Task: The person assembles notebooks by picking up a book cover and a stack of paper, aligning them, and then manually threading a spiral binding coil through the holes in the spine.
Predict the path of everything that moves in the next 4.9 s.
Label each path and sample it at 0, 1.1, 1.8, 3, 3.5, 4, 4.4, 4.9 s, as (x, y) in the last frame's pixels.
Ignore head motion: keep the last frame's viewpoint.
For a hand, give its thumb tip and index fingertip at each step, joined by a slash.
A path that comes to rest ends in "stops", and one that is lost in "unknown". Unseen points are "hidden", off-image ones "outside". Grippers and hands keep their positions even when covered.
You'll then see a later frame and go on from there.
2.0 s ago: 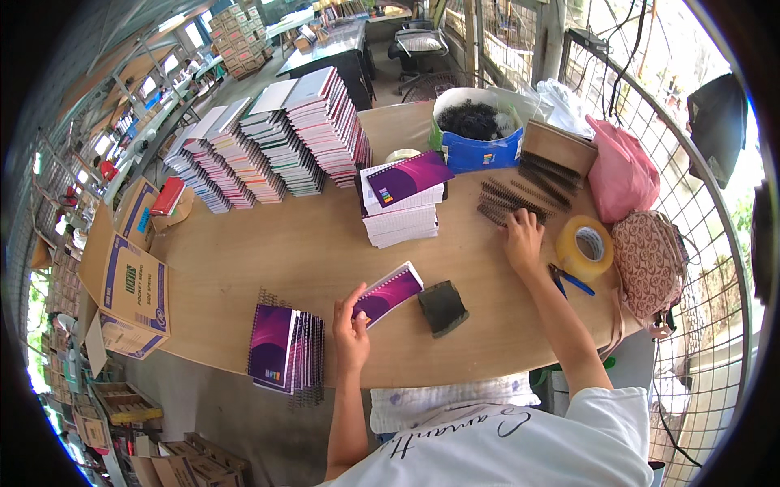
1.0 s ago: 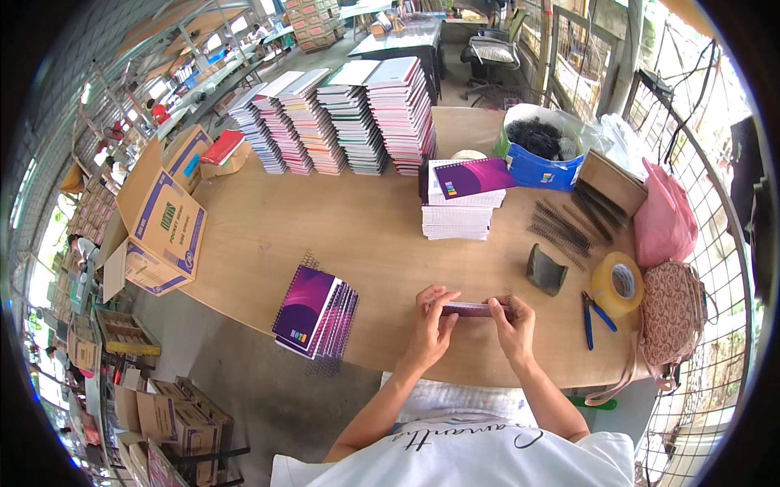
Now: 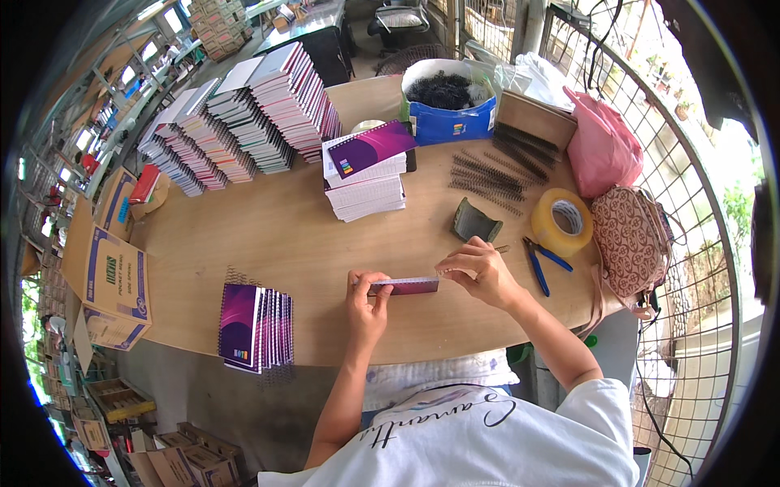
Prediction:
purple notebook: (406, 286) (406, 292) (410, 292) (422, 296) (404, 303) (392, 324) (394, 329) (238, 338)
dark green rubber pad: (475, 223) (467, 217) (442, 277) (408, 267) (407, 287) stops
blue-handled pliers: (539, 259) (539, 259) (539, 259) (539, 259) (538, 260) (398, 278) (391, 294) (495, 264)
black spiral coil: (469, 262) (470, 283) (483, 297) (438, 288) (419, 287) (413, 305) (416, 307) (358, 315)
left hand: (393, 284)/(385, 280) (404, 294)/(386, 284) (418, 292)/(388, 279) (391, 286)/(365, 261) (370, 293)/(338, 260) (366, 303)/(329, 263) (366, 308)/(330, 271) (238, 283)/(245, 282)
right hand: (448, 276)/(441, 268) (454, 225)/(478, 208) (472, 279)/(461, 282) (427, 275)/(429, 281) (536, 273)/(553, 253) (417, 298)/(387, 276) (398, 306)/(393, 287) (496, 271)/(495, 254)

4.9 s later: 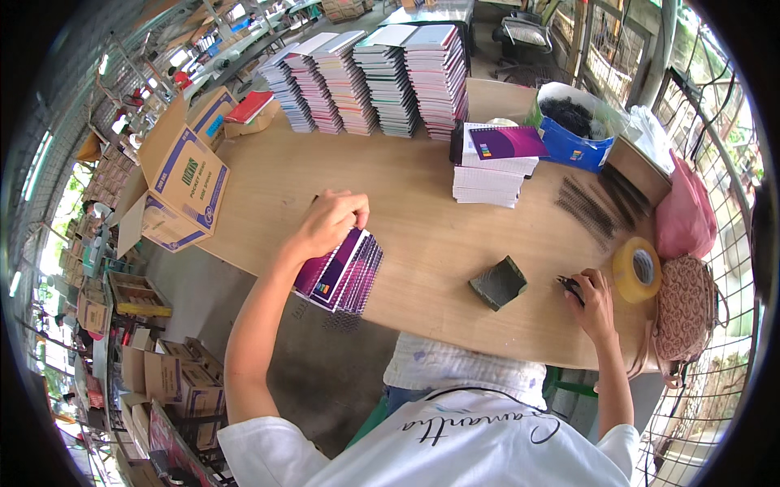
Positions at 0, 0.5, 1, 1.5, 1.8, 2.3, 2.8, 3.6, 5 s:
purple notebook: (327, 268) (336, 284) (330, 258) stops
purple notebook: (508, 142) (508, 142) (501, 145) (529, 183) (542, 181) (532, 176) (531, 173) (526, 174) (503, 272)
stack of unbound notebooks: (490, 175) (490, 175) (489, 177) (520, 211) stops
dark green rubber pad: (497, 282) (507, 278) (519, 278) (519, 278) (551, 268) (600, 279) (615, 278) stops
blue-handled pliers: (573, 289) (629, 308) stops
black spiral coil: (445, 288) (391, 276) (344, 264) (344, 264) hidden hidden hidden hidden hidden
left hand: (350, 217)/(357, 219) (367, 225)/(377, 220) (432, 156)/(455, 167) (445, 191)/(437, 176) (529, 209)/(547, 177) (510, 191)/(533, 179) (514, 192)/(532, 180) (506, 162)/(474, 113) (487, 262)/(486, 257)
right hand: (572, 296)/(576, 279) (496, 311)/(504, 278) (546, 164)/(508, 175) (544, 237)/(552, 220) (537, 291)/(537, 269) (580, 298)/(588, 270) (582, 239)/(594, 217) (562, 176)/(577, 159) (593, 215)/(588, 203)

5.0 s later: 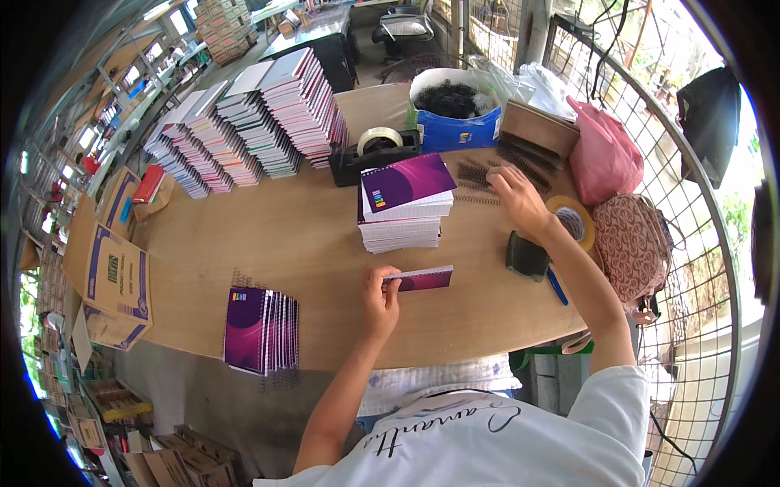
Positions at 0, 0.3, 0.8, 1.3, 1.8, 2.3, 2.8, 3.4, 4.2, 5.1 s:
purple notebook: (420, 279) (410, 298) (407, 303) (404, 303) (403, 307) (404, 306) (403, 306) (410, 307) (427, 307) (440, 310)
dark green rubber pad: (526, 256) (526, 256) (526, 256) (526, 256) (526, 256) (526, 256) (526, 256) (519, 252) (460, 285) (430, 290)
black spiral coil: (494, 178) (462, 277) (461, 284) (460, 285) (467, 282) (475, 297) (464, 306) (482, 313) (491, 322) (455, 308)
left hand: (398, 278)/(395, 273) (389, 294)/(386, 291) (389, 298)/(385, 297) (384, 300)/(381, 298) (400, 306)/(379, 300) (405, 307)/(379, 301) (406, 309)/(382, 304) (417, 312)/(388, 298) (432, 310)/(405, 291) (405, 299)/(387, 277)
right hand: (497, 191)/(486, 182) (464, 283)/(455, 274) (457, 291)/(449, 283) (452, 298)/(444, 292) (453, 303)/(445, 297) (439, 309)/(441, 294) (439, 309)/(440, 301) (508, 262)/(526, 243) (477, 292)/(461, 285) (450, 290)/(436, 285)

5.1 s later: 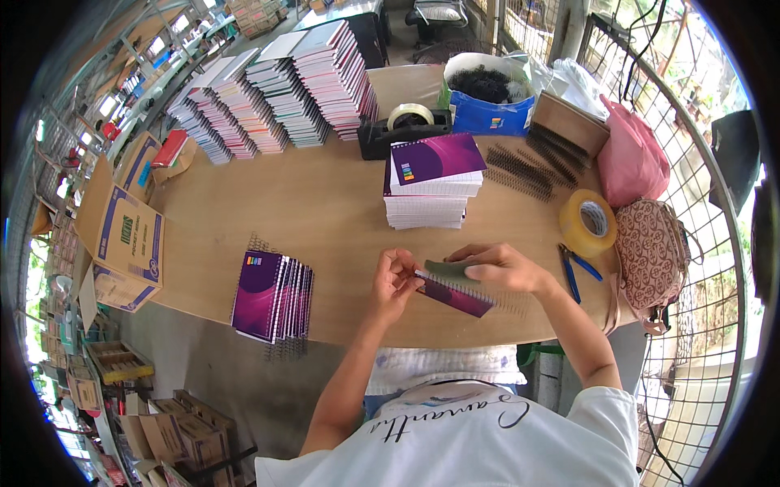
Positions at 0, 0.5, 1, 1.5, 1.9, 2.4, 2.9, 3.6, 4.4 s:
purple notebook: (456, 295) (440, 295) (435, 304) (439, 311) (245, 287) (255, 294) stops
purple notebook: (438, 159) (438, 159) (438, 159) (438, 159) (438, 159) (438, 159) (451, 154) (446, 154) (432, 264)
dark green rubber pad: (451, 270) (448, 273) (448, 273) (448, 273) (448, 273) (448, 273) (519, 249) stops
blue-handled pliers: (573, 267) (565, 260) (473, 277) (426, 302) (514, 266) (558, 259) stops
black spiral coil: (472, 293) (455, 284) (451, 290) (450, 295) (223, 272) (242, 276) stops
left hand: (423, 279)/(407, 255) (409, 282)/(383, 241) (412, 286)/(381, 239) (415, 289)/(380, 238) (218, 312)/(205, 294) (234, 316)/(218, 302) (446, 190)/(462, 155) (438, 172)/(453, 151) (413, 262)/(410, 240)
right hand: (470, 273)/(456, 268) (559, 269)/(578, 255) (486, 287)/(476, 256) (468, 294)/(454, 272) (526, 261)/(530, 242) (483, 303)/(488, 267) (514, 284)/(520, 251) (520, 242)/(527, 205) (460, 252)/(456, 249)

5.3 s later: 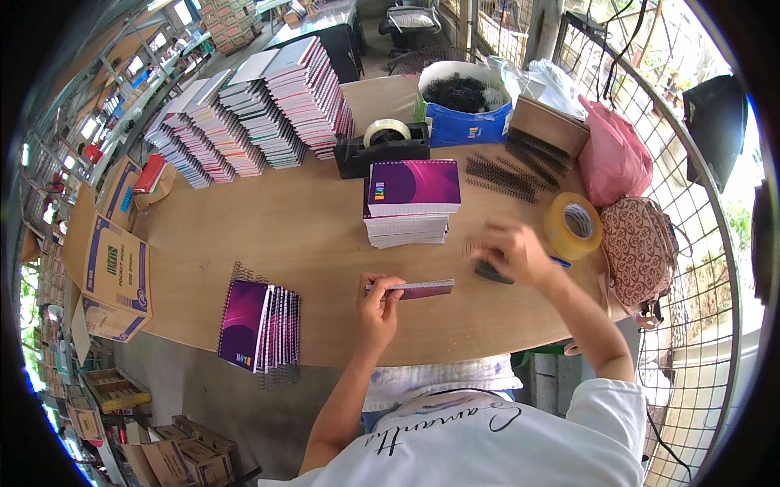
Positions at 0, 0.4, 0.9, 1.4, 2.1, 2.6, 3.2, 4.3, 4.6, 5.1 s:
purple notebook: (420, 290) (420, 299) (418, 303) (416, 304) (411, 305) (410, 305) (408, 308) (432, 305) (442, 310) (447, 313)
dark green rubber pad: (494, 269) (494, 269) (494, 269) (494, 269) (494, 269) (494, 269) (494, 269) (484, 299) (466, 296) (436, 298)
black spiral coil: (478, 248) (471, 285) (476, 293) (485, 290) (474, 297) (484, 295) (481, 297) (505, 313) (493, 318) (469, 319)
left hand: (400, 289)/(400, 284) (403, 294)/(401, 291) (402, 299)/(401, 295) (419, 305)/(400, 298) (416, 306)/(394, 300) (416, 306)/(393, 300) (422, 310)/(398, 301) (447, 311)/(414, 294) (449, 312)/(421, 292) (415, 299)/(398, 277)
right hand: (483, 248)/(471, 239) (464, 292)/(458, 283) (460, 305)/(457, 291) (457, 299)/(456, 291) (463, 305)/(458, 302) (457, 306)/(454, 296) (442, 314)/(441, 298) (474, 296)/(467, 292) (466, 290)/(458, 287) (446, 289)/(443, 284)

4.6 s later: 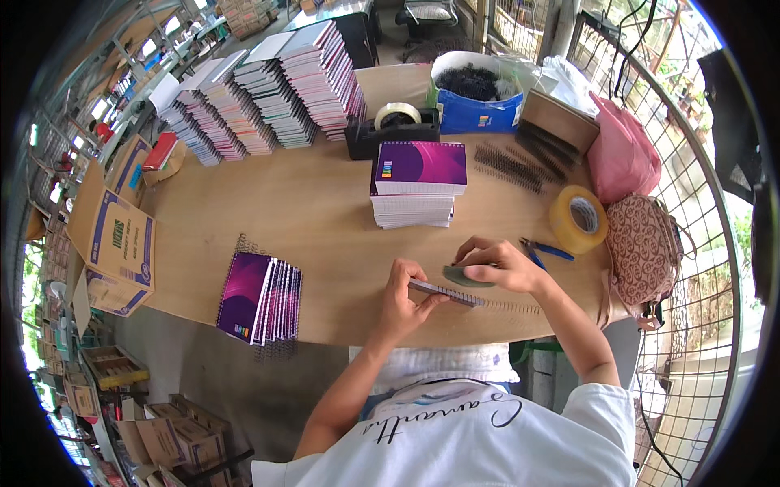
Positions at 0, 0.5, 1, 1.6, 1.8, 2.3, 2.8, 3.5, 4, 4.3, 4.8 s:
purple notebook: (442, 293) (448, 297) (432, 295) (426, 312) (430, 312) (426, 317) (244, 310) (242, 294) stops
dark green rubber pad: (467, 275) (438, 276) (433, 286) (433, 286) (433, 286) (433, 286) (433, 286) (495, 253) (503, 251) stops
blue-handled pliers: (540, 252) (540, 252) (530, 254) (422, 270) (418, 296) (409, 299) (506, 266) (557, 266) stops
black spiral coil: (494, 304) (469, 304) (445, 282) (442, 301) (449, 302) (446, 307) (368, 303) (264, 292) stops
left hand: (450, 296)/(423, 274) (416, 281)/(401, 258) (403, 283)/(376, 242) (403, 288)/(375, 240) (407, 286)/(377, 239) (406, 288)/(382, 245) (250, 264)/(256, 263) (431, 191)/(444, 157) (423, 177)/(440, 162) (424, 173)/(439, 153) (416, 166)/(415, 131)
right hand: (468, 274)/(460, 271) (448, 271)/(445, 267) (528, 267)/(534, 244) (449, 274)/(427, 261) (454, 296)/(439, 282) (454, 286)/(447, 272) (520, 263)/(519, 242) (493, 278)/(501, 238) (493, 289)/(494, 248) (505, 186)/(506, 179) (455, 139)/(472, 131)

